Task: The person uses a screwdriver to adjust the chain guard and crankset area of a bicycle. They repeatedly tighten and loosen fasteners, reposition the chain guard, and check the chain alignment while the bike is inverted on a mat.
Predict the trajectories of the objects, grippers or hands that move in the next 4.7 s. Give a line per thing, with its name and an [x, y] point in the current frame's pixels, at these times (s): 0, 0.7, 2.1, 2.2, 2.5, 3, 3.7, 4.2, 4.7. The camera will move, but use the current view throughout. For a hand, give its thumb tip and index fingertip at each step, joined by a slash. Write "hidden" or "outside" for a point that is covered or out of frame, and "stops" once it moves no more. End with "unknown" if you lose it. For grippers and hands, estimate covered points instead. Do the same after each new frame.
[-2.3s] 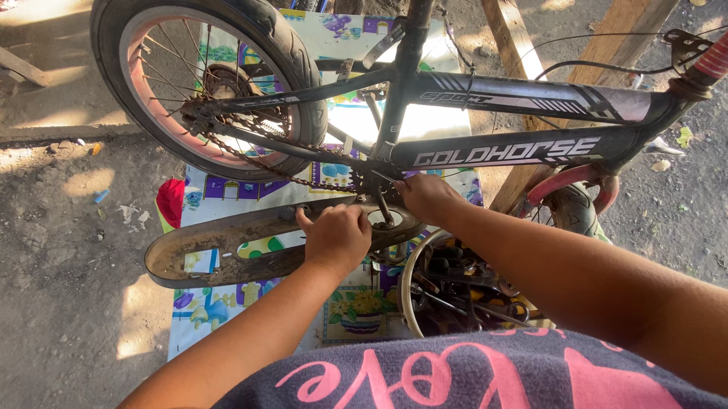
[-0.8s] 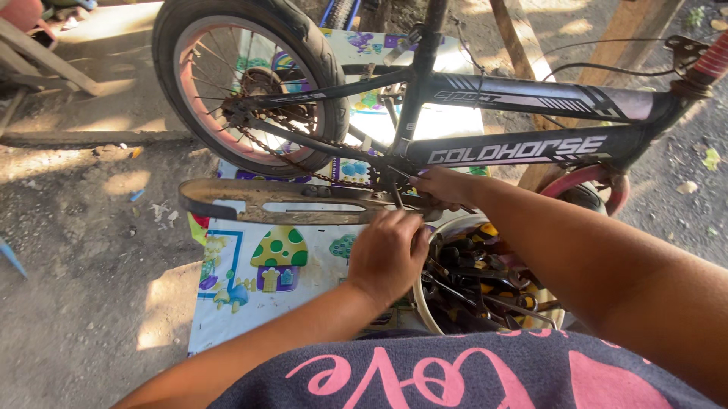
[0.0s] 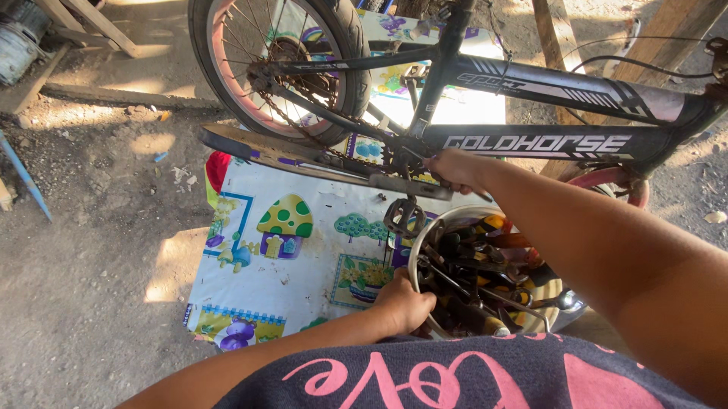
dusty black chain guard: [324, 166] [329, 156] [317, 197] stops
screwdriver: [435, 166] [429, 158] [424, 167] [426, 164] [428, 157] [423, 164] [420, 165] [422, 163] [424, 159]
white bucket of tools: [483, 278] [456, 277] stops
left hand: [431, 297]/[409, 279] [395, 204]/[396, 149] [364, 249]/[379, 205] [364, 251]/[380, 205] [366, 254]/[382, 203] [367, 252]/[378, 204] [362, 251]/[378, 208] [364, 247]/[379, 206] [372, 248]/[378, 204]
right hand: [425, 162]/[442, 181] [418, 156]/[438, 172] [422, 165]/[428, 185] [422, 160]/[430, 178] [425, 155]/[441, 166] [421, 162]/[429, 180] [414, 165]/[426, 188] [418, 164]/[432, 190] [419, 161]/[437, 182]

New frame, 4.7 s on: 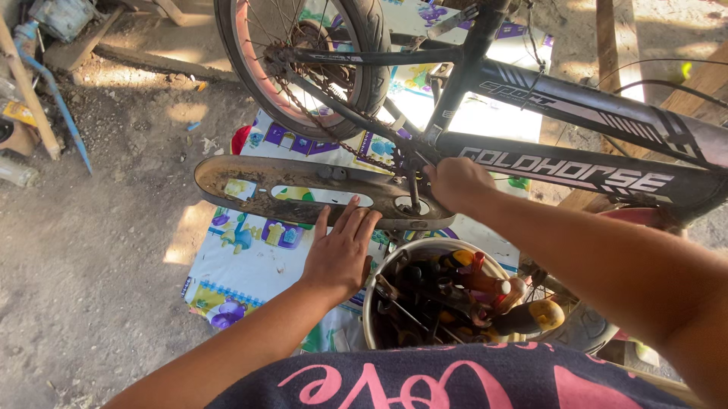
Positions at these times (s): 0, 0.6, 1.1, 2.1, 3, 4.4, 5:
left hand: [361, 255]/[374, 211] [367, 247]/[377, 211] [364, 246]/[374, 212] [364, 245]/[374, 214] [366, 251]/[378, 217] [360, 272]/[376, 213] [360, 282]/[376, 223]
right hand: [426, 169]/[444, 193] [421, 168]/[432, 193] [421, 166]/[431, 195] [421, 167]/[429, 195] [424, 171]/[432, 198] [427, 174]/[437, 199] [431, 178]/[441, 201]

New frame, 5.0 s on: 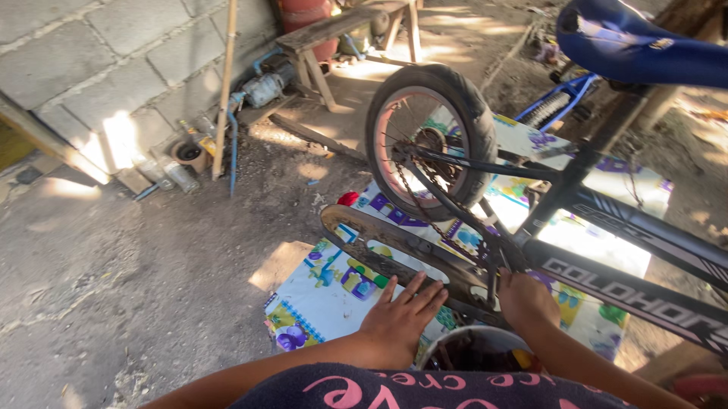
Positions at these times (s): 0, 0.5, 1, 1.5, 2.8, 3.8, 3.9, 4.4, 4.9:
screwdriver: [508, 269] [516, 268] [506, 262] [513, 268] [511, 265] [509, 261] [508, 263] [503, 263] [506, 252]
left hand: [414, 344]/[443, 293] [414, 337]/[445, 288] [423, 317]/[443, 274] [416, 322]/[437, 283] [407, 332]/[431, 293] stops
right hand: [505, 270]/[510, 296] [510, 266]/[514, 293] [507, 280]/[512, 287] [515, 267]/[518, 276] [508, 261]/[510, 275] [513, 281]/[512, 289] [512, 278]/[504, 289] [502, 261]/[502, 275] [507, 248]/[517, 271]

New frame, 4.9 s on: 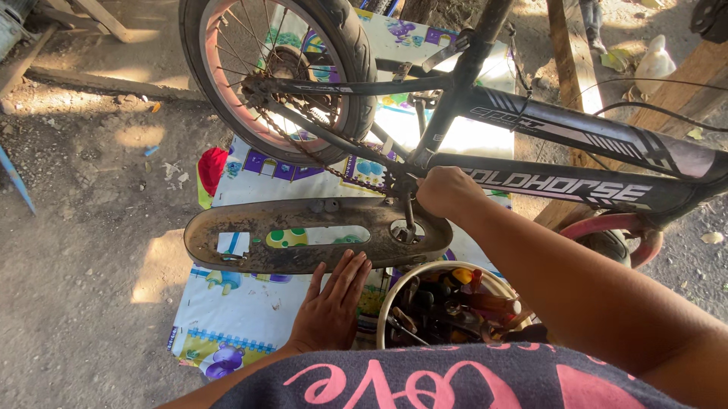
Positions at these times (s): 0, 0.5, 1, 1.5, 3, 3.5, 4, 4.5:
dusty black chain guard: [316, 235] [314, 234] [317, 237] [318, 235] [328, 233] [322, 231] [331, 234] [329, 233]
screwdriver: [419, 181] [421, 184] [419, 184] [423, 185] [430, 187] [426, 189] [433, 188] [440, 186]
left hand: [352, 305]/[364, 263] [351, 306]/[363, 263] [349, 304]/[365, 259] [349, 304]/[364, 259] [354, 300]/[372, 253] [353, 299]/[369, 254] [358, 300]/[377, 255] [361, 298]/[379, 250]
right hand: [419, 177]/[433, 195] [419, 184]/[432, 206] [418, 183]/[435, 204] [422, 185]/[434, 202] [425, 186]/[440, 201] [422, 188]/[430, 209] [431, 187]/[444, 212] [435, 187]/[449, 216]

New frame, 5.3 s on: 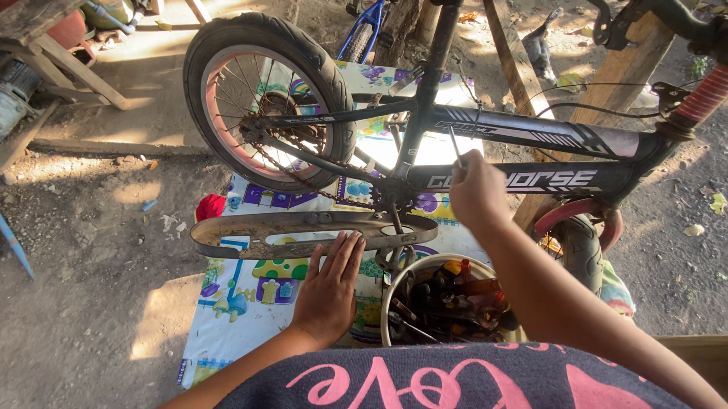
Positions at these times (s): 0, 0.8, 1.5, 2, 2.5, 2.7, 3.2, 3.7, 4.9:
screwdriver: [461, 162] [430, 203] [421, 175] [417, 177] [420, 187] [428, 187] [422, 189] [424, 205] [424, 196]
right hand: [457, 168]/[460, 171] [427, 207]/[428, 198] [433, 176]/[438, 174] [435, 178]/[438, 181] [441, 199]/[442, 199] [425, 193]/[435, 190] [418, 189]/[439, 199] [419, 210]/[431, 221] [424, 205]/[434, 210]

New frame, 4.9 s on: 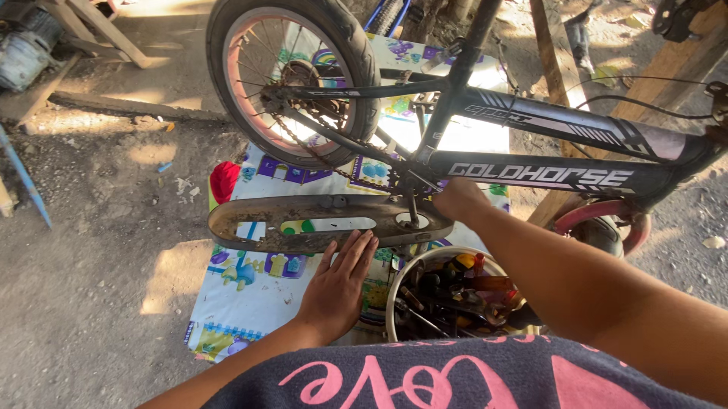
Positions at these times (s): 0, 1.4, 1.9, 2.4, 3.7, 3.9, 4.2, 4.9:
dusty black chain guard: [329, 223] [329, 225] [337, 201] [338, 202] [326, 210] [325, 212] stops
screwdriver: [438, 189] [467, 205] [498, 203] [467, 175] [416, 182] [415, 185] [420, 183] [417, 178]
left hand: [355, 285]/[372, 239] [366, 288]/[379, 238] [373, 239]/[381, 192] [371, 242]/[377, 196] [369, 260]/[375, 213] [366, 267]/[375, 220] [367, 266]/[376, 222] [366, 274]/[379, 225]
right hand: [438, 198]/[447, 203] [465, 213]/[475, 217] [483, 210]/[495, 224] [464, 181]/[469, 177] [421, 206]/[432, 210] [414, 194]/[428, 211] [416, 181]/[426, 199] [424, 187]/[431, 194]

